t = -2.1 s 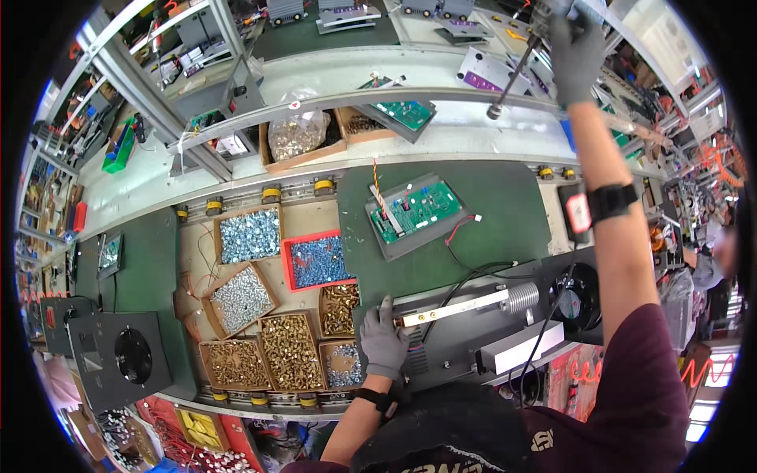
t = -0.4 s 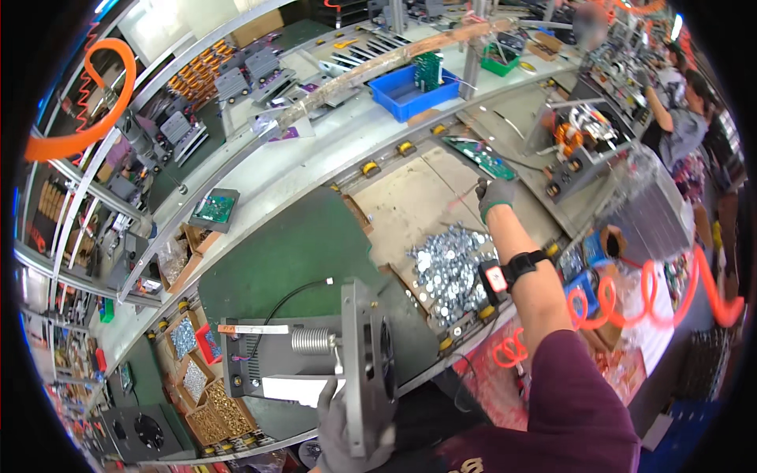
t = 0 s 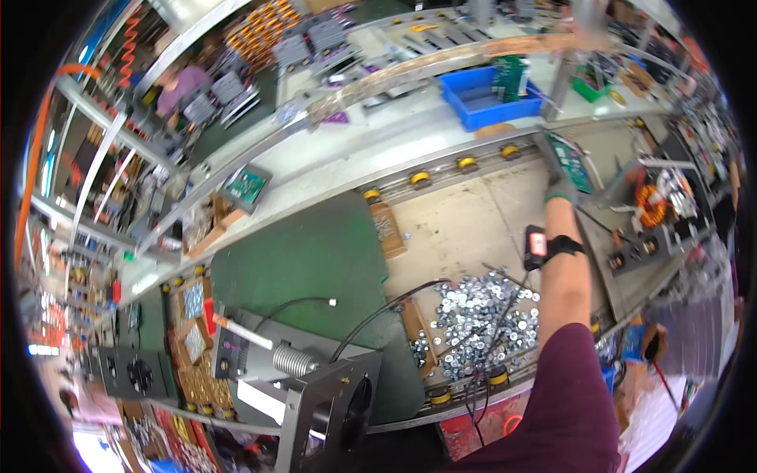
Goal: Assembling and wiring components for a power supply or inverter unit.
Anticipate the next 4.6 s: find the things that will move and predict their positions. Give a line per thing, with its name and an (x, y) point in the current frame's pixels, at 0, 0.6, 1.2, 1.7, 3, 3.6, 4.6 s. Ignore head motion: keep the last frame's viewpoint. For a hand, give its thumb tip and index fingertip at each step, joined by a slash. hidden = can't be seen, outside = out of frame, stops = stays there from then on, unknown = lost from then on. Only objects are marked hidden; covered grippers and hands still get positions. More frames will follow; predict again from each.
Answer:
dark metal chassis with fan: (296, 384) (266, 378) (215, 379) (224, 375) outside stops
left hand: outside/(319, 460) outside/(269, 459) (242, 432)/(246, 426) (220, 420)/(216, 409) outside outside outside
right hand: (551, 179)/(557, 182) (484, 232)/(476, 221) (296, 410)/(296, 420) (268, 367)/(269, 370) (295, 429)/(294, 423) outside outside

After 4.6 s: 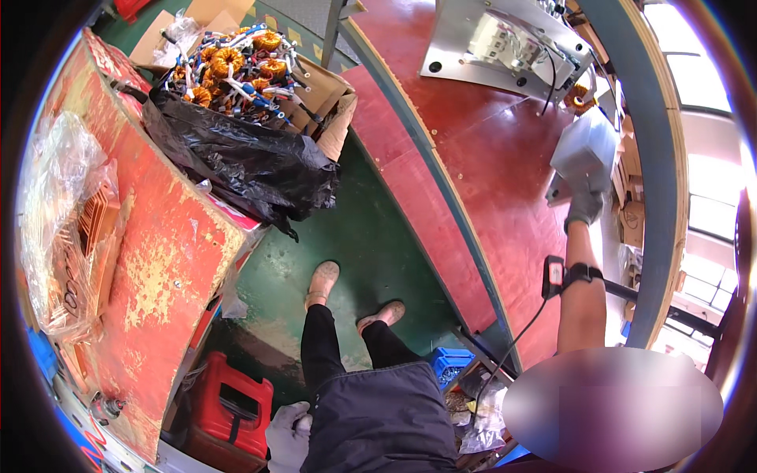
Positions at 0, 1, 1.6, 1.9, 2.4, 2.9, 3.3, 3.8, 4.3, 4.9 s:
silver plate with heatsink and electronics: (584, 154) (560, 332) outside outside outside hidden hidden outside outside outside
left hand: (306, 418)/(305, 409) (553, 342)/(541, 342) outside outside unknown
right hand: (582, 176)/(585, 180) (533, 430)/(541, 431) outside outside outside unknown

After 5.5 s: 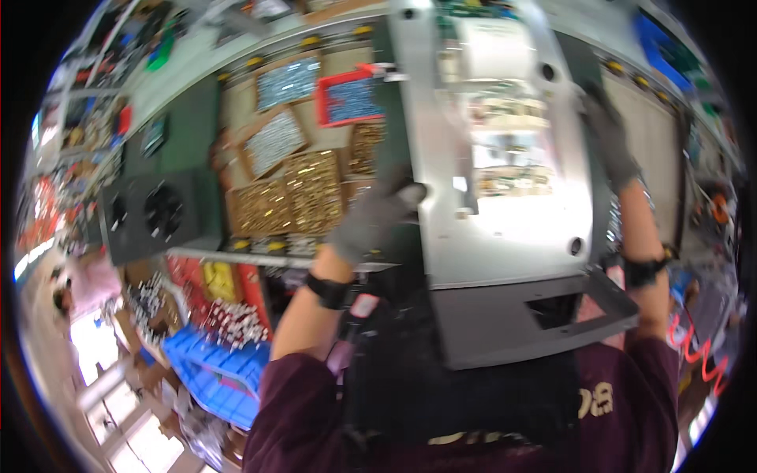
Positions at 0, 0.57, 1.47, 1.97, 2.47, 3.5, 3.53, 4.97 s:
red pneumatic screwdriver: hidden hidden (600, 328) (456, 342) (411, 355) (442, 343) (441, 343) (486, 365)
brass screw: hidden hidden hidden hidden hidden (438, 275) (438, 276) (583, 283)
left hand: (421, 191)/(423, 168) (284, 215)/(279, 208) (314, 249)/(307, 235) (396, 300)/(394, 306) (370, 303)/(379, 305) (435, 237)/(430, 240) (434, 238)/(430, 241) (505, 306)/(503, 304)
right hand: (587, 97)/(582, 86) (570, 270)/(575, 261) (595, 331)/(593, 327) (458, 363)/(475, 321) (397, 377)/(417, 342) (412, 366)/(449, 336) (412, 366)/(449, 337) (460, 387)/(488, 359)

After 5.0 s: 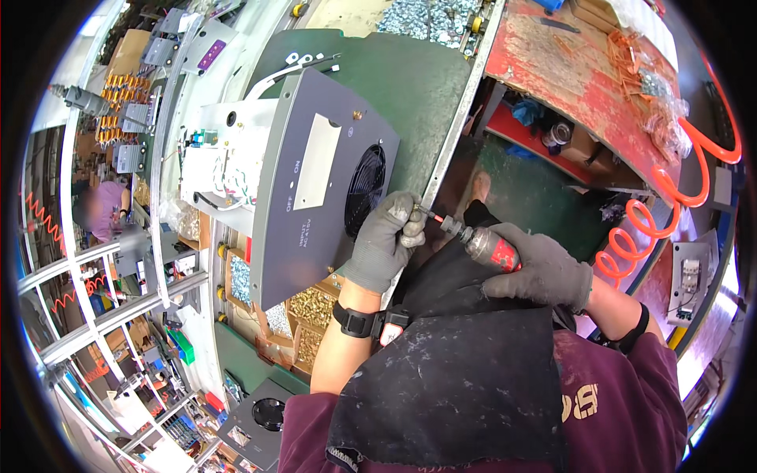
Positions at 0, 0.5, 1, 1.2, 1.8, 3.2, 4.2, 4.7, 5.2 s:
dark metal chassis with fan: (325, 189) (325, 189) (325, 189) (325, 189) (325, 189) (356, 232) (393, 6) (219, 71) (350, 247)
silver plate with heatsink and electronics: (234, 160) (234, 160) (234, 160) (228, 134) (217, 138) (271, 197) (290, 97) (276, 142) (255, 200)
red pneumatic screwdriver: (487, 246) (462, 181) (470, 172) (465, 178) (454, 148) (536, 37) hidden hidden hidden
brass screw: (416, 207) (383, 129) (393, 122) (386, 127) (369, 119) hidden hidden hidden hidden
left hand: (404, 202)/(415, 201) (384, 199)/(418, 199) (216, 168)/(240, 141) (322, 150)/(338, 123) (327, 126)/(336, 106) (364, 278)/(355, 269) (232, 185)/(241, 187) (351, 221)/(357, 211) (347, 209)/(365, 201)
right hand: (487, 292)/(492, 239) (461, 226)/(463, 182) (469, 208)/(469, 172) (468, 215)/(465, 181) (462, 185)/(467, 137) (515, 49)/(511, 25) outside (209, 28)/(201, 24) (393, 39)/(390, 41)

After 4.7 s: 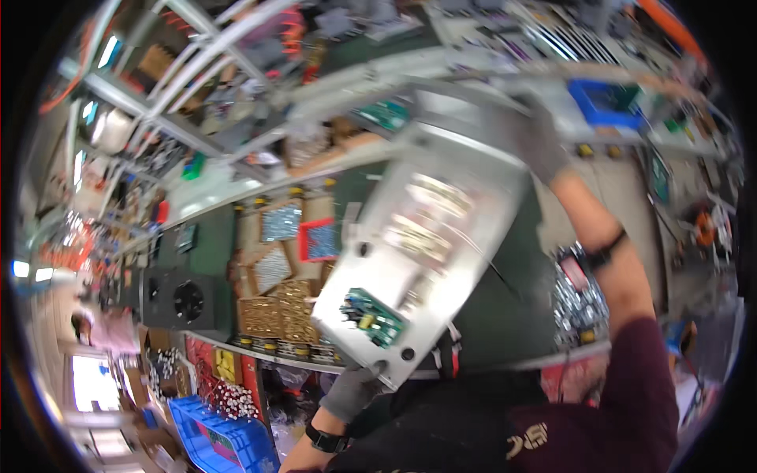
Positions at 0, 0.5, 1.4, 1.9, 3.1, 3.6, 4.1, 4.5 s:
dark metal chassis with fan: (461, 136) (372, 337) stops
silver plate with heatsink and electronics: (414, 248) (356, 257) (356, 257) (340, 264) (339, 293) stops
left hand: (378, 362)/(388, 354) (385, 363)/(397, 368) (326, 373)/(340, 369) (322, 291)/(310, 272) (379, 331)/(376, 312) (367, 318)/(358, 305) (361, 311)/(357, 289) (364, 327)/(365, 311)
right hand: (507, 119)/(508, 98) (550, 274)/(549, 268) (502, 292)/(489, 288) (403, 327)/(400, 313) (397, 351)/(390, 335) (384, 352)/(386, 358) (388, 344)/(385, 331) (414, 300)/(411, 291)

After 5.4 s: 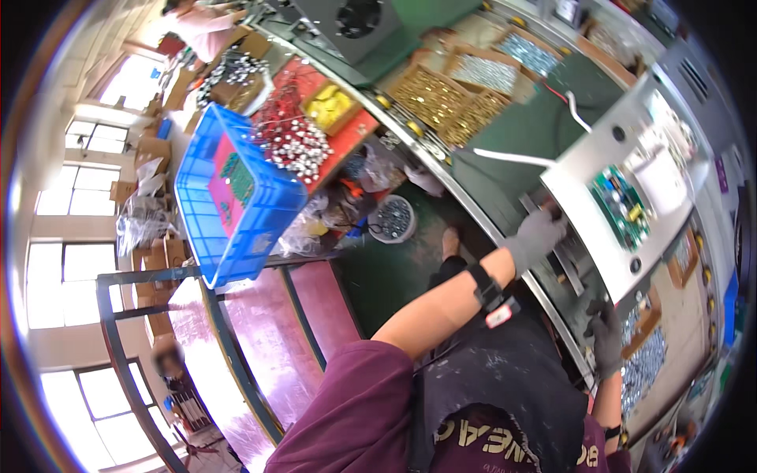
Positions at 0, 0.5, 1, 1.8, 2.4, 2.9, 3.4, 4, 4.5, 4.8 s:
red and black wire with ring terminals: hidden (291, 134) (211, 90) (173, 66) (235, 61) (391, 43) (465, 213) (517, 279) (539, 331) (547, 341)
left hand: (553, 232)/(550, 226) (313, 140)/(306, 137) (187, 96)/(192, 94) (144, 79)/(144, 78) (229, 42)/(238, 36) (400, 109)/(421, 127) (479, 230)/(490, 234) (544, 334)/(548, 320) (513, 329)/(511, 323) (559, 230)/(549, 224)
right hand: (597, 319)/(595, 305) (532, 271)/(533, 261) (454, 179)/(459, 171) (423, 177)/(426, 169) (360, 87)/(367, 75) outside (522, 254)/(523, 237) (551, 360)/(535, 351) (571, 337)/(578, 323) (584, 261)/(586, 251)

